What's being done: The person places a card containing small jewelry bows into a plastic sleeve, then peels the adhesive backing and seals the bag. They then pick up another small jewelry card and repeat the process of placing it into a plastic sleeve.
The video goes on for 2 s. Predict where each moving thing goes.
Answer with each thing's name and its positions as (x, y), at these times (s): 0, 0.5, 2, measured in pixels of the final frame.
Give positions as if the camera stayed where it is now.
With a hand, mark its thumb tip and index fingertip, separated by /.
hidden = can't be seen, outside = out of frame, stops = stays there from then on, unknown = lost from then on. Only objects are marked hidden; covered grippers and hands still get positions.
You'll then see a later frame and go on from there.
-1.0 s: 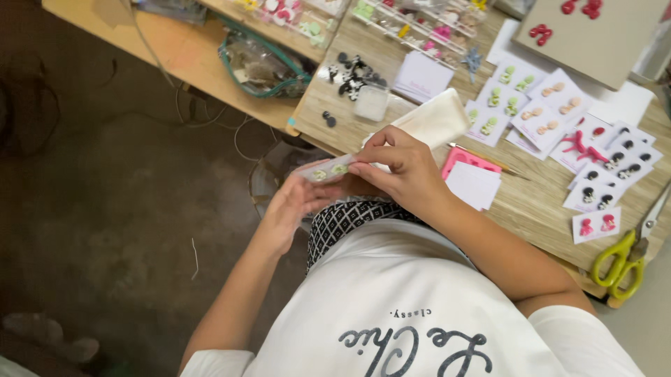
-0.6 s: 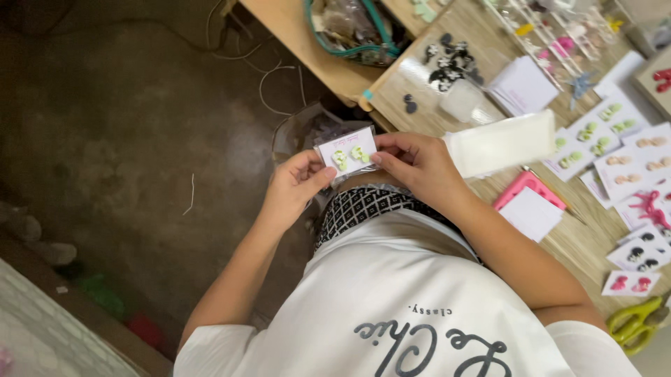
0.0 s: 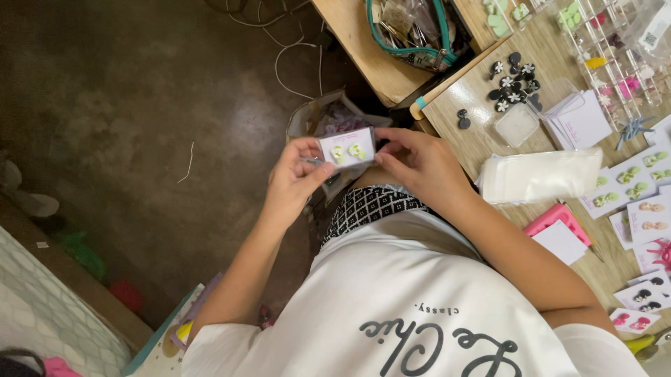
green earring card in clear plastic sleeve: (347, 150) (378, 169) (569, 287)
left hand: (333, 166)/(324, 154) (359, 161)/(368, 155) (558, 290)/(570, 287)
right hand: (377, 159)/(375, 135) (396, 171)/(390, 172) (576, 293)/(580, 284)

